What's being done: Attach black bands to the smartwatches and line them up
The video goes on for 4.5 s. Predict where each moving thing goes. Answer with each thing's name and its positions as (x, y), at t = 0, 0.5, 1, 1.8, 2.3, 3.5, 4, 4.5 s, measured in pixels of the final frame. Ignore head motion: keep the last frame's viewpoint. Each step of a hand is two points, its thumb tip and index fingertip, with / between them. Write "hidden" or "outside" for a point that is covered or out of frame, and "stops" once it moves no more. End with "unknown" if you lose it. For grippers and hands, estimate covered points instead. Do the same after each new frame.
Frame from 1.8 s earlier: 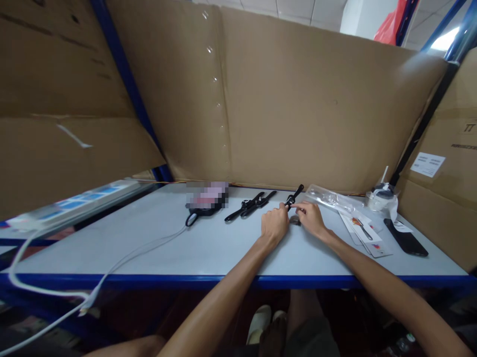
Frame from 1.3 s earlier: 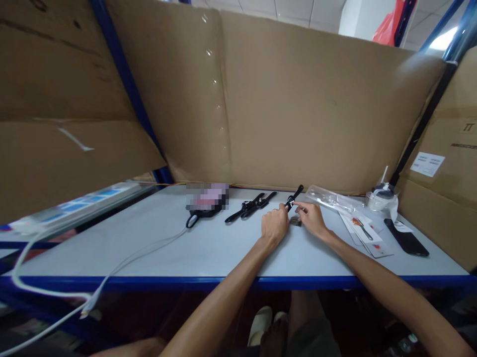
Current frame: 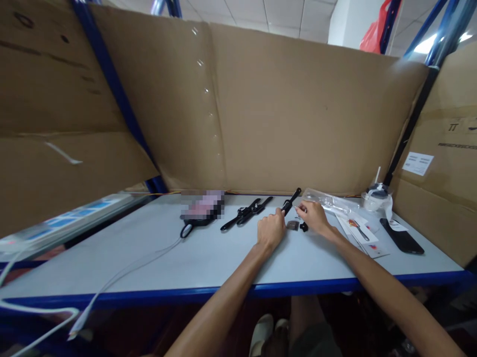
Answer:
black watch-shaped piece with two straps: (288, 205) (291, 205) (292, 205) (282, 202) (300, 214) (276, 216) (280, 211) (271, 206)
small black clasp piece: hidden hidden hidden hidden (302, 212) (311, 224) hidden hidden
left hand: (282, 214)/(279, 218) (285, 209)/(287, 221) (288, 206)/(287, 220) (279, 203)/(279, 216) (298, 212)/(291, 227) (270, 215)/(268, 221) (282, 219)/(286, 210) (275, 217)/(278, 210)
right hand: (297, 209)/(297, 213) (297, 208)/(296, 211) (292, 206)/(292, 212) (300, 219)/(304, 225) (294, 208)/(297, 209) (310, 221)/(313, 221) (294, 217)/(294, 206) (286, 227)/(287, 217)

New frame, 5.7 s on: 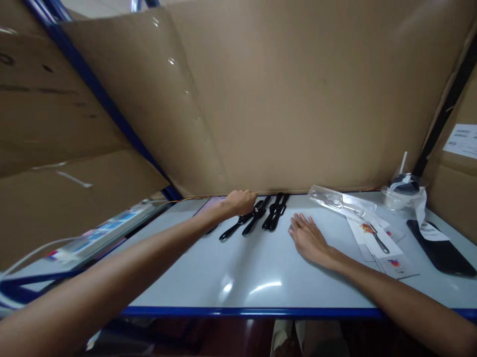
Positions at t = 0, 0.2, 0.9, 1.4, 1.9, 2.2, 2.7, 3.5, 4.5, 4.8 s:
black watch-shaped piece with two straps: (258, 213) (258, 213) (258, 213) (259, 214) (263, 216) (262, 215) (252, 203) (288, 213) stops
left hand: (253, 202)/(253, 202) (250, 206)/(253, 203) (263, 213)/(259, 213) (261, 219)/(259, 208) (252, 228)/(260, 212) (259, 221)/(261, 211) (255, 211)/(254, 208) (283, 221)/(287, 222) (281, 225)/(286, 228) (282, 225)/(287, 226)
right hand: (291, 231)/(291, 220) (293, 234)/(293, 219) (292, 241)/(291, 221) (294, 239)/(294, 218) (294, 243)/(294, 221) (289, 243)/(288, 224) (288, 239)/(288, 226) (286, 215)/(287, 217) (285, 223)/(288, 219) (285, 223)/(289, 218)

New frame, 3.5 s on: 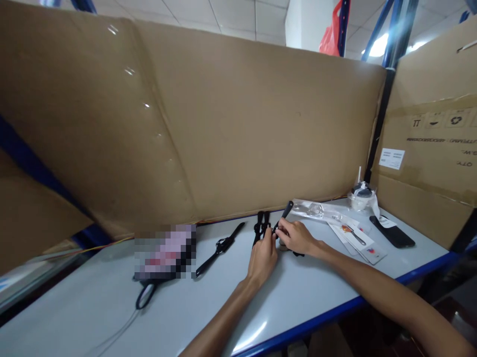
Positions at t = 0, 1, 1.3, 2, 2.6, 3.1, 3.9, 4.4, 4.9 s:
right hand: (277, 231)/(278, 232) (277, 239)/(277, 235) (277, 239)/(278, 234) (280, 238)/(267, 237) (285, 234)/(273, 232) (284, 237)/(270, 238) (283, 233)/(272, 235) (280, 236)/(276, 236) (274, 231)/(278, 231)

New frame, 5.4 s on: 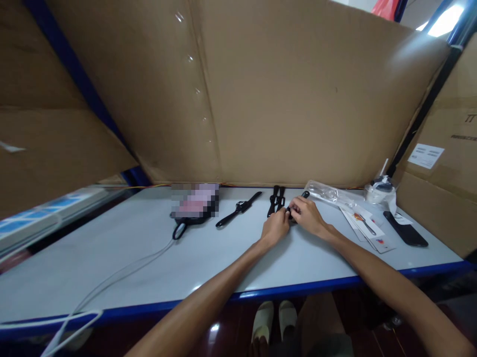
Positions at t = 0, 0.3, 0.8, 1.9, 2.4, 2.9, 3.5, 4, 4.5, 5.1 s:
black watch-shaped piece with two straps: (291, 211) (288, 211) (290, 209) (290, 209) (291, 210) (289, 207) (292, 206) (283, 202) (294, 209) hidden
small black clasp piece: hidden hidden hidden hidden hidden hidden hidden hidden (297, 210) (317, 190)
left hand: (287, 213)/(288, 218) (285, 213)/(287, 218) (286, 212)/(288, 216) (286, 211)/(288, 217) (286, 212)/(289, 217) (285, 209)/(286, 217) (291, 206)/(288, 215) (282, 205)/(283, 211) (296, 209)/(290, 218) unknown
right hand: (294, 210)/(291, 211) (291, 209)/(288, 207) (289, 209)/(290, 207) (290, 209)/(291, 204) (294, 207)/(289, 210) (314, 209)/(311, 208) (295, 208)/(297, 212) (310, 209)/(314, 212) (293, 206)/(297, 206) (316, 189)/(319, 193)

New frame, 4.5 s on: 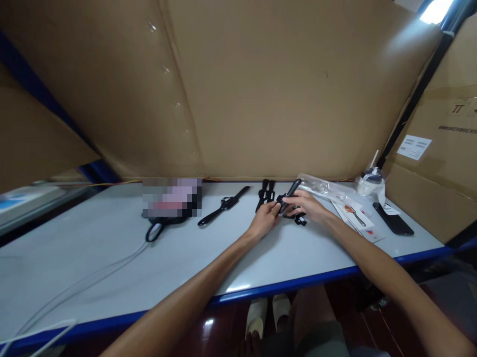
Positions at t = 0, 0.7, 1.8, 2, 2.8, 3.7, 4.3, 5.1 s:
black watch-shaped piece with two straps: (283, 203) hidden (254, 195) (255, 197) (261, 187) (260, 185) (256, 195) (256, 195)
small black clasp piece: (286, 204) (307, 183) (304, 206) stops
right hand: (282, 200)/(286, 200) (306, 182)/(310, 186) (304, 203)/(310, 207) (305, 204)/(310, 207) (308, 205)/(310, 209) (307, 201)/(311, 206) (309, 201)/(310, 206) (309, 195)/(310, 199)

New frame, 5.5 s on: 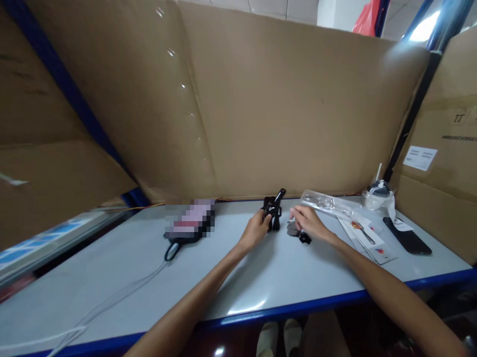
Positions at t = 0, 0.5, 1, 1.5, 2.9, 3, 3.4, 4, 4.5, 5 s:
black watch-shaped piece with two straps: (271, 208) (291, 212) (290, 215) (286, 218) (286, 218) (287, 218) (286, 217) (287, 217) (287, 216) hidden
left hand: (271, 216)/(268, 220) (291, 220)/(291, 218) (286, 222)/(290, 224) (285, 222)/(285, 228) stops
right hand: (291, 209)/(291, 219) (291, 210)/(294, 217) (291, 219)/(292, 223) (295, 218)/(285, 220) (296, 220)/(284, 218) (297, 218)/(285, 213) (297, 219)/(283, 218) (298, 218)/(284, 214) (291, 218)/(288, 214) (301, 210)/(301, 212)

